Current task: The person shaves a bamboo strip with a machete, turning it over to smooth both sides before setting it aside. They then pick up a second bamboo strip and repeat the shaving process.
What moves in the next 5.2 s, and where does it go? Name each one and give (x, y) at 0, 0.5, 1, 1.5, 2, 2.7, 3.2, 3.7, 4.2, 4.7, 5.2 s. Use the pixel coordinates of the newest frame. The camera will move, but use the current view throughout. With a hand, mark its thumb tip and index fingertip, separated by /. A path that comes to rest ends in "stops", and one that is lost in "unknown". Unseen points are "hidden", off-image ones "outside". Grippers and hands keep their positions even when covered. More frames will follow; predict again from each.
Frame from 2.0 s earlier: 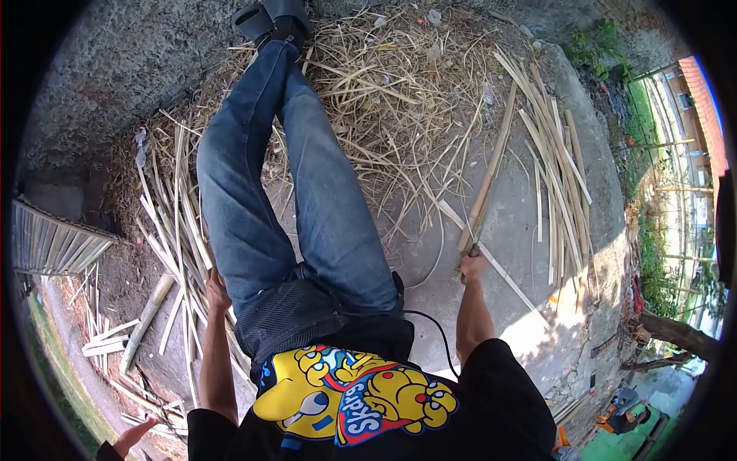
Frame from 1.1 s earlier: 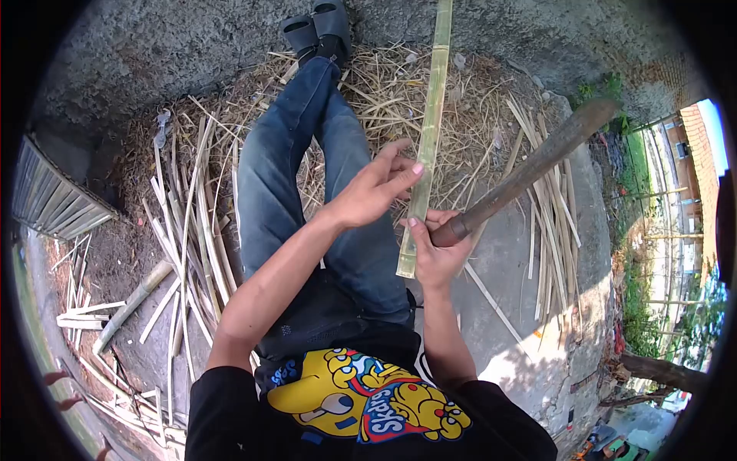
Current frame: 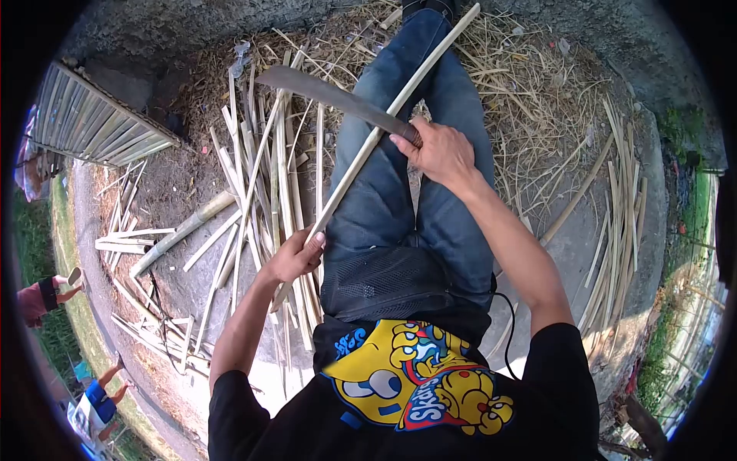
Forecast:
machete with wooden handle: (351, 105) (374, 101) (532, 53) (355, 127) (504, 43) (432, 86) (470, 49) (438, 70) (405, 94) (402, 86) (401, 85)
long bamboo strip, green on one side: (368, 145) (369, 154) (353, 155) (368, 126) (350, 168) (352, 155) (358, 148) (366, 146) (385, 138) (396, 124) (386, 131)
left hand: (322, 230)/(322, 244) (298, 262)/(291, 259) (285, 257)/(283, 267) (322, 208)/(316, 227) (293, 255)/(288, 273) (299, 206)/(293, 225) (292, 210)/(287, 231) (305, 201)/(298, 229) (327, 185)/(316, 217) (334, 168)/(323, 204) (333, 172)/(325, 209)
right hand: (394, 135)/(420, 130) (422, 124)/(443, 113) (536, 78)/(526, 99) (401, 146)/(421, 139) (510, 62)/(522, 79) (453, 120)/(455, 127) (478, 75)/(486, 95) (458, 93)/(469, 108) (434, 116)/(453, 128) (429, 120)/(448, 134) (423, 120)/(438, 137)

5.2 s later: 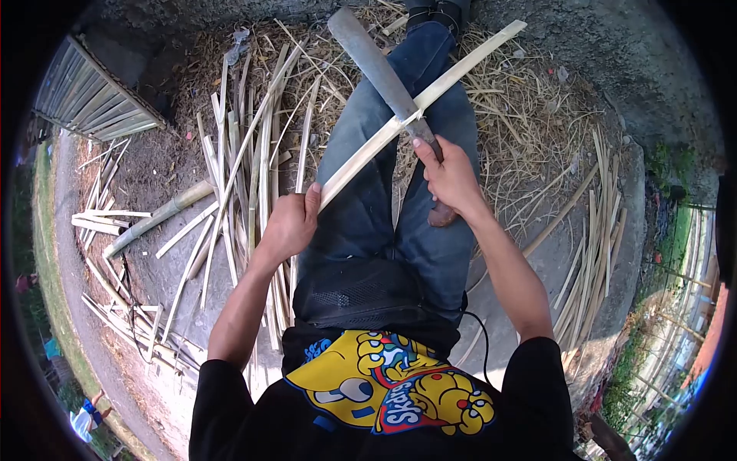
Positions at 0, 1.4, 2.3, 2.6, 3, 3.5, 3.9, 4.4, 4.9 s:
machete with wooden handle: (397, 99) (431, 70) (352, 126) (395, 86) (439, 63) (345, 133) (455, 45) (365, 129) (334, 157)
long bamboo strip, green on one side: (375, 143) (325, 139) (360, 144) (355, 148) (335, 161) (363, 137) (333, 179) (351, 164) (360, 138)
left hand: (317, 179)/(305, 215) (241, 154)/(228, 137) (317, 199)/(309, 211) (312, 207)/(300, 221) (281, 227)/(272, 242) (311, 198)/(299, 212) (278, 244)/(270, 257) (295, 238)/(286, 252) (300, 218)/(293, 234)
right hand: (415, 138)/(427, 156) (447, 134)/(457, 113) (394, 158)/(425, 149) (424, 119)/(447, 138) (453, 95)/(467, 116) (379, 163)/(409, 174) (466, 78)/(476, 101) (406, 150)/(438, 151) (381, 172)/(418, 155)

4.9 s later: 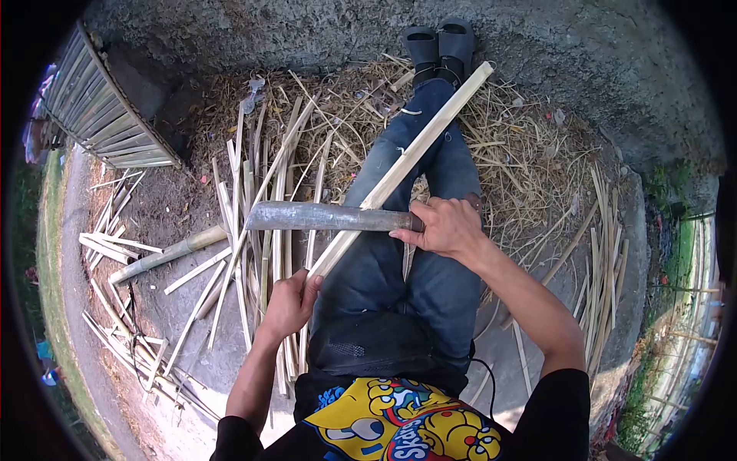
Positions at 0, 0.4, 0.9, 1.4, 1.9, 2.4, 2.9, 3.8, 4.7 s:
machete with wooden handle: (351, 218) (330, 219) (383, 134) (381, 164) (539, 120) (404, 173) (455, 135) (369, 195) (448, 125)
long bamboo strip, green on one side: (374, 199) (359, 198) (342, 205) (348, 222) (340, 237) (350, 214) (342, 219) (360, 208) (360, 205)
left hand: (319, 273)/(311, 287) (320, 263)/(313, 277) (302, 274)/(295, 290) (299, 295)/(288, 309) (278, 313)/(269, 327) (303, 274)/(288, 299) (275, 273)/(271, 289) (286, 264)/(279, 282) (304, 249)/(294, 276)
right hand: (395, 233)/(427, 216) (373, 239)/(407, 222) (419, 168)/(455, 178) (421, 195)/(451, 201) (544, 139)/(539, 165) (417, 216)/(413, 216) (456, 160)/(460, 178) (397, 223)/(416, 222) (452, 157)/(461, 170)

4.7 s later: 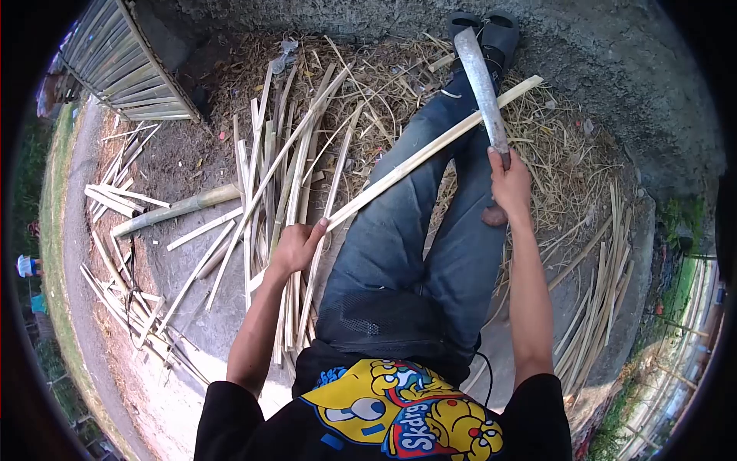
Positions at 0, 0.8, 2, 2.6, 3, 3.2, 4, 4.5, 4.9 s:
machete with wooden handle: (491, 113) (432, 140) (385, 177) (465, 92) (460, 143) (475, 143) (359, 219) (506, 109) (461, 118)
long bamboo strip, green on one side: (389, 179) (400, 172) (414, 158) (214, 138) (337, 207) (354, 210) (407, 195) (352, 190) (386, 191)
left hand: (326, 216)/(310, 244) (338, 207)/(324, 238) (348, 198)/(336, 236) (295, 139)/(353, 111) (423, 190)/(444, 197) (398, 240)/(401, 207) (356, 232)/(353, 256) (296, 273)/(283, 292) (320, 260)/(299, 280)
right hand: (491, 145)/(496, 160) (445, 174)/(457, 181) (401, 219)/(410, 229) (448, 181)/(456, 149) (462, 194)/(465, 187) (467, 188)/(473, 183) (414, 260)/(426, 230) (517, 157)/(527, 171) (474, 178)/(485, 194)

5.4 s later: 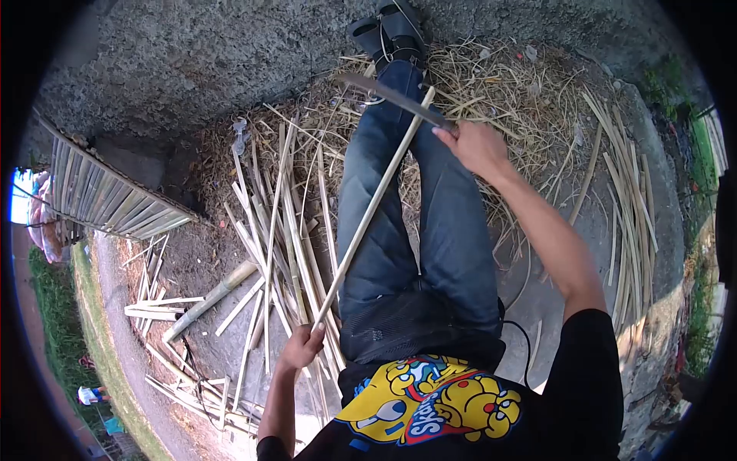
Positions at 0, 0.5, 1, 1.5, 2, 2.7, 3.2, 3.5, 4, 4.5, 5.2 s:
machete with wooden handle: (409, 105) (448, 73) (403, 92) (469, 71) (355, 168) (403, 113) (424, 92) (412, 114) (425, 105) (413, 105) (409, 96)
long bamboo strip, green on one side: (362, 228) (360, 201) (349, 210) (354, 187) (357, 201) (360, 215) (362, 213) (370, 209) (370, 207) (287, 137) (286, 195)
left hand: (322, 322)/(317, 344) (326, 280)/(325, 297) (316, 304)/(318, 324) (319, 277)/(311, 283) (321, 280)/(314, 274) (322, 296)/(309, 299) (321, 289)/(308, 298) (327, 286)/(316, 296) (333, 275)/(320, 288) (289, 210)/(295, 229) (272, 242)/(244, 221)
right hand: (437, 128)/(462, 135) (481, 116)/(492, 141) (438, 124)/(464, 131) (489, 102)/(485, 133) (397, 195)/(424, 196) (445, 132)/(447, 144) (448, 120)/(453, 134) (443, 143)/(451, 158) (452, 131)/(454, 147) (420, 160)/(411, 176) (437, 169)/(445, 153)

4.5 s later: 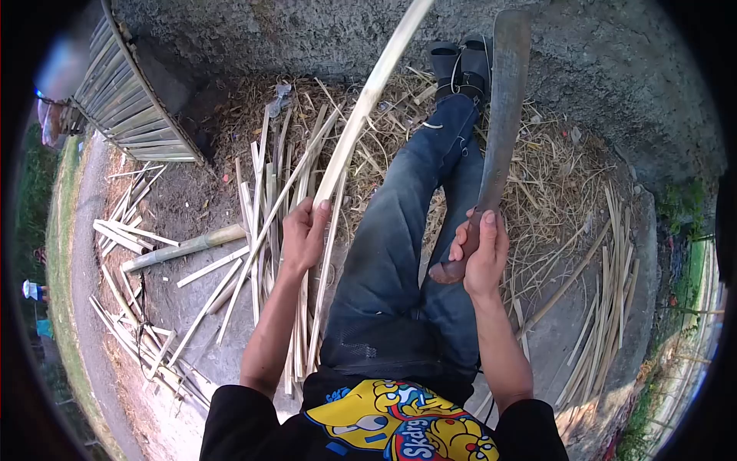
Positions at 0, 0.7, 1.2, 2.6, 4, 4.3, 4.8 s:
machete with wooden handle: (499, 156) (485, 140) (418, 170) (380, 203) (525, 107) (614, 151) (359, 213)
long bamboo strip, green on one side: (355, 124) (328, 181) (389, 218) (406, 216) (314, 203) (302, 228) (383, 214)
left hand: (327, 198)/(322, 219) (325, 231)/(304, 196) (331, 254)/(318, 260) (352, 264)/(333, 274) (234, 275)/(226, 281) (240, 288)/(232, 289) (300, 259)/(290, 257)
right hand: (486, 207)/(468, 216) (482, 216)/(493, 205) (454, 227)/(471, 214) (430, 229)/(457, 223) (547, 154)/(559, 178) (618, 169)/(605, 194) (413, 255)/(443, 242)

